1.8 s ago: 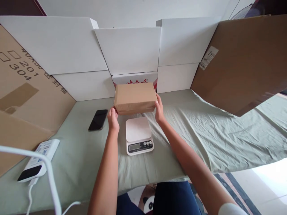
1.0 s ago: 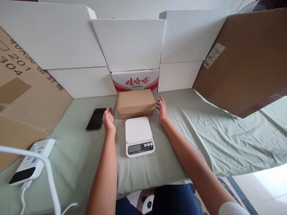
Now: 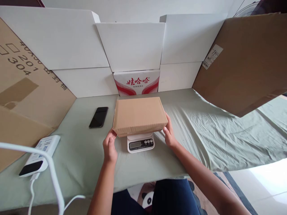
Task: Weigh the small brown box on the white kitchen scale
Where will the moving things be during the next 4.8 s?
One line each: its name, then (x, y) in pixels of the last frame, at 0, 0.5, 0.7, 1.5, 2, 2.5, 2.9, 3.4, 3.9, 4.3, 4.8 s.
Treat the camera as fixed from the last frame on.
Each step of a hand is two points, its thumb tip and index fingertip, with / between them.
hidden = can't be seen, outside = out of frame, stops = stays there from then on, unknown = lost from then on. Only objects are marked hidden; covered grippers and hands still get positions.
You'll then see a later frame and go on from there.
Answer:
small brown cardboard box: (139, 115) (139, 118) (139, 118) (137, 97) (137, 102) (137, 102) (137, 101) (139, 115) (139, 117) (139, 116) (137, 100)
left hand: (110, 136)/(117, 128) (112, 139)/(117, 131) (112, 139)/(117, 130) (115, 107)/(119, 104) (120, 108)/(122, 107) (112, 108)/(116, 105) (117, 109)/(121, 105) (112, 140)/(118, 129) (111, 139)/(116, 128) (114, 137)/(118, 127) (117, 106)/(120, 103)
right hand: (163, 126)/(162, 111) (162, 126)/(160, 113) (162, 126)/(160, 113) (157, 101)/(156, 92) (153, 103)/(153, 97) (160, 101)/(159, 96) (154, 103)/(153, 95) (162, 127)/(162, 112) (162, 126)/(163, 111) (161, 124)/(161, 110) (154, 100)/(154, 93)

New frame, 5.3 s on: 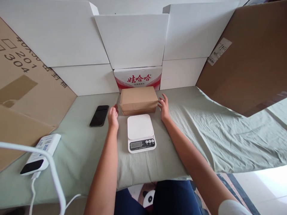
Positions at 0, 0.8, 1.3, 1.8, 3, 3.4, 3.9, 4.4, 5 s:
small brown cardboard box: (139, 100) (138, 100) (139, 101) (139, 101) (140, 116) (140, 116) (140, 116) (140, 116) (140, 97)
left hand: (114, 106)/(117, 104) (119, 107)/(122, 105) (119, 108)/(123, 106) (127, 110)/(125, 105) (116, 136)/(119, 128) (112, 136)/(114, 125) (111, 136)/(117, 126) (111, 135)/(118, 127) (112, 113)/(119, 106)
right hand: (161, 100)/(162, 94) (155, 103)/(154, 96) (153, 105)/(154, 96) (151, 106)/(154, 96) (159, 128)/(162, 111) (163, 126)/(167, 109) (167, 121)/(167, 108) (168, 122)/(163, 110) (164, 107)/(165, 92)

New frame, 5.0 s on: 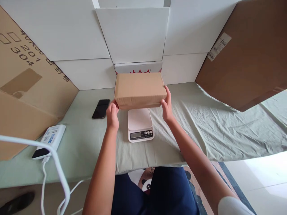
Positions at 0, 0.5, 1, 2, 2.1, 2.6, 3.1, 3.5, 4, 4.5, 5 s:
small brown cardboard box: (140, 91) (139, 94) (138, 96) (140, 95) (140, 100) (141, 110) stops
left hand: (114, 105)/(120, 100) (119, 101)/(122, 101) (112, 102)/(116, 100) (117, 108)/(121, 103) (116, 115)/(121, 108) (115, 128)/(120, 117) (109, 128)/(114, 115) (109, 128)/(115, 115) (109, 128)/(115, 116) (108, 128)/(116, 116) (112, 128)/(119, 118)
right hand: (162, 101)/(163, 87) (154, 97)/(155, 89) (158, 97)/(161, 89) (156, 104)/(161, 91) (157, 111)/(162, 96) (159, 119)/(162, 104) (167, 114)/(172, 101) (167, 112)/(167, 102) (166, 112)/(163, 103) (166, 112)/(161, 103) (165, 115)/(162, 104)

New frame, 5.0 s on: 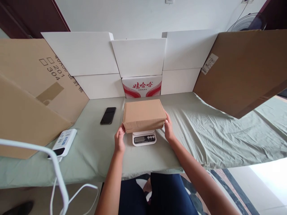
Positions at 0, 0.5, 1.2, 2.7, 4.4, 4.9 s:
small brown cardboard box: (144, 115) (143, 103) stops
left hand: (119, 131)/(124, 123) (123, 108)/(127, 107) (121, 109)/(125, 107) (124, 115)/(125, 110) (127, 109)/(128, 107) (113, 109)/(116, 106)
right hand: (166, 120)/(162, 111) (157, 106)/(158, 98) (157, 106)/(157, 101) (156, 113)/(159, 102) (154, 106)/(158, 97) (160, 106)/(166, 98)

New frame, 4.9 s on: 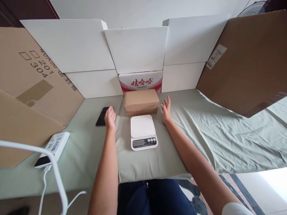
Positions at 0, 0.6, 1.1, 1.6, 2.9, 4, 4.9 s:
small brown cardboard box: (141, 102) (141, 102) (141, 102) (141, 102) (141, 100) (144, 116) (144, 116)
left hand: (109, 109)/(113, 106) (113, 109)/(116, 106) (116, 109)/(119, 106) (120, 110)/(122, 107) (123, 112)/(123, 107) (110, 139)/(106, 126) (117, 135)/(117, 124)
right hand: (161, 104)/(168, 95) (162, 105)/(166, 98) (161, 105)/(164, 97) (161, 105)/(163, 98) (156, 109)/(157, 97) (168, 125)/(173, 112) (174, 119)/(171, 113)

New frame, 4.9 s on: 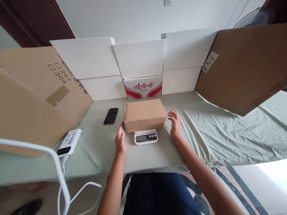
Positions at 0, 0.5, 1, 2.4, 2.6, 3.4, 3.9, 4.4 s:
small brown cardboard box: (145, 115) (144, 98) (142, 103) (143, 101) (144, 109) (144, 115) (144, 114) (142, 101)
left hand: (123, 130)/(122, 122) (127, 113)/(128, 108) (121, 109)/(123, 108) unknown
right hand: (172, 117)/(170, 112) (159, 107)/(163, 96) (157, 104)/(160, 96) (156, 112)/(163, 99) (160, 120)/(167, 106) (165, 123)/(169, 110) (163, 122)/(165, 110) (156, 104)/(157, 96)

